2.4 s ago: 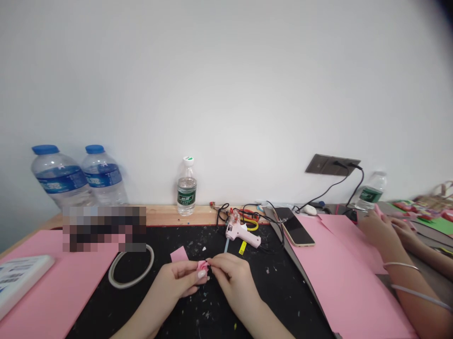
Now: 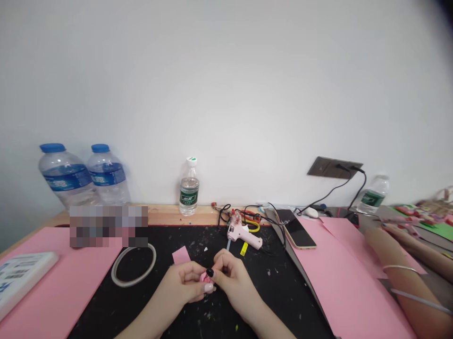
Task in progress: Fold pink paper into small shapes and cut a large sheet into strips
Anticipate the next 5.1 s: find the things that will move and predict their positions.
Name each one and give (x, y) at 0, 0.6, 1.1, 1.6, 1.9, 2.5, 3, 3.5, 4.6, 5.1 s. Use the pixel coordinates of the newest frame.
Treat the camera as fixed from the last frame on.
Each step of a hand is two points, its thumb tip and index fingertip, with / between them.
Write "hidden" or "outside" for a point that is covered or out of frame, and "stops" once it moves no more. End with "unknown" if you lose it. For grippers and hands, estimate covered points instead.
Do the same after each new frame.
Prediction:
small folded pink paper flower: (206, 279) (206, 279) (204, 270) (203, 272) (203, 273) (204, 275) (201, 260) (204, 264) (207, 279) (206, 278)
left hand: (214, 287)/(208, 281) (214, 287)/(208, 280) (212, 270)/(209, 271) (212, 273)/(208, 274) (211, 278)/(207, 276) (210, 282)/(207, 280) (206, 263)/(205, 260) (209, 264)/(212, 262) (215, 285)/(210, 283) (213, 282)/(211, 280)
right hand: (209, 270)/(215, 280) (211, 270)/(216, 277) (223, 267)/(211, 266) (215, 269)/(205, 268) (215, 270)/(204, 268) (216, 272)/(205, 275) (217, 270)/(211, 264) (218, 267)/(212, 265) (209, 270)/(213, 278) (209, 268)/(215, 277)

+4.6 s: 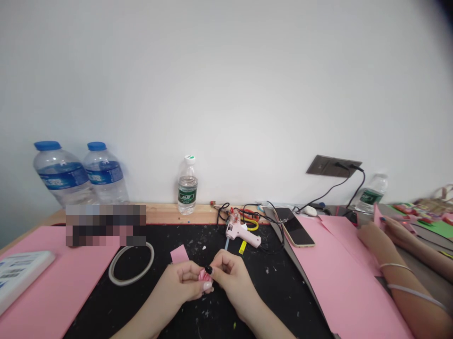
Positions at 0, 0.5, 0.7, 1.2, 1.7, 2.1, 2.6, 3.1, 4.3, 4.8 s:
small folded pink paper flower: (205, 277) (204, 276) (205, 276) (204, 276) (199, 263) (198, 263) (201, 270) (205, 284) (205, 272) (200, 275)
left hand: (213, 283)/(208, 282) (211, 280)/(209, 278) (212, 284)/(209, 281) (211, 285)/(210, 280) (204, 265)/(204, 261) (204, 265)/(205, 261) (206, 277)/(207, 273) (212, 289)/(210, 289) (210, 276)/(208, 277) (205, 276)/(207, 278)
right hand: (207, 268)/(211, 276) (207, 267)/(213, 276) (207, 265)/(214, 272) (210, 263)/(217, 272) (216, 267)/(202, 260) (213, 269)/(199, 258) (213, 269)/(206, 269) (215, 272)/(213, 287) (218, 263)/(214, 270) (212, 273)/(201, 275)

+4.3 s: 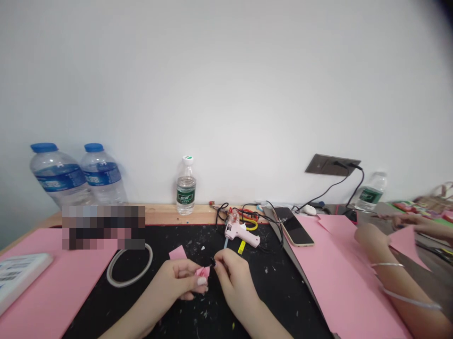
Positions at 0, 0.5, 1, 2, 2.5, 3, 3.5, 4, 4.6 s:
small folded pink paper flower: (202, 273) (198, 276) (201, 265) (215, 251) (242, 233) hidden hidden hidden hidden
small pink paper strip: (178, 253) (178, 253) (178, 253) (178, 253) (178, 253) (182, 273) (181, 275) (193, 285) (206, 258)
left hand: (208, 276)/(206, 277) (203, 277)/(205, 279) (203, 271)/(208, 259) (196, 260)/(200, 247) (186, 252)/(191, 247) (182, 266)/(185, 249) (181, 268)/(189, 246) (197, 275)/(201, 248) (190, 258)/(197, 248)
right hand: (216, 263)/(212, 271) (210, 274)/(199, 276) (212, 266)/(207, 279) (224, 254)/(226, 252) (248, 234)/(247, 230) (216, 273)/(209, 262) (218, 268)/(211, 258) (207, 269)/(206, 276) (218, 244)/(220, 253)

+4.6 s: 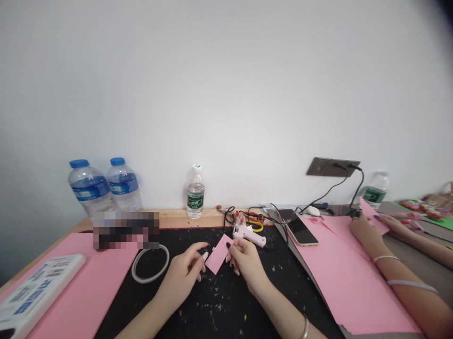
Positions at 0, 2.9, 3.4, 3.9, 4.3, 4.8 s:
large pink paper sheet: (85, 286) (107, 314) (123, 302) (201, 265) (201, 262) (206, 277)
black smartphone: (127, 232) (127, 232) (138, 227) (129, 232) stops
white power bank with blue print: (38, 294) hidden (48, 287) stops
right hand: (228, 243)/(230, 251) (187, 295)/(187, 293) (187, 283)/(189, 285) (249, 246)/(258, 261) (242, 260)/(251, 271) (242, 276)/(250, 277)

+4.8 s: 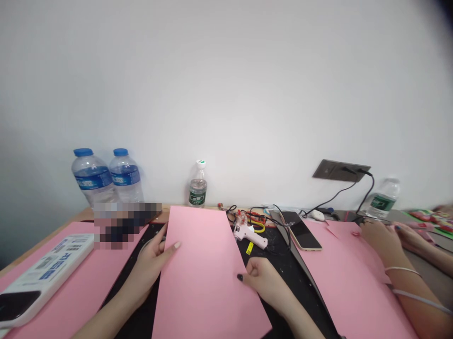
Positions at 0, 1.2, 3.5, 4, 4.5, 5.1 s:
large pink paper sheet: (204, 276) (209, 238) (190, 263) (207, 270) (222, 283) (222, 288)
left hand: (182, 240)/(176, 223) (184, 223)/(190, 216) (171, 239)/(176, 228) (185, 253)/(194, 247) (193, 281)/(205, 258) (183, 263)/(199, 244)
right hand: (242, 277)/(250, 279) (251, 228)/(239, 234) (223, 223)/(220, 221) (234, 231)/(226, 233) (242, 253)/(229, 232) (228, 281)/(207, 266)

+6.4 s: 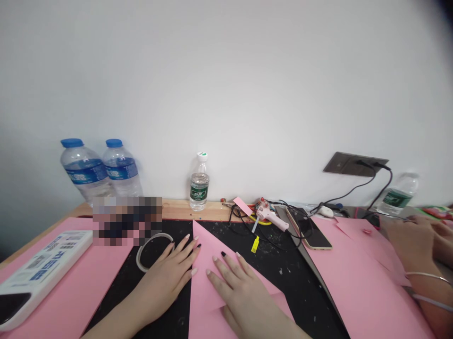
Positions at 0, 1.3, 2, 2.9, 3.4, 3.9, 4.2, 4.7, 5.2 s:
left hand: (192, 268)/(205, 249) (193, 268)/(205, 247) (193, 267)/(206, 247) (204, 246)/(202, 224) (205, 245)/(203, 224) (202, 241)/(202, 222) (202, 242)/(202, 223) (202, 241)/(205, 226) (200, 242)/(205, 227)

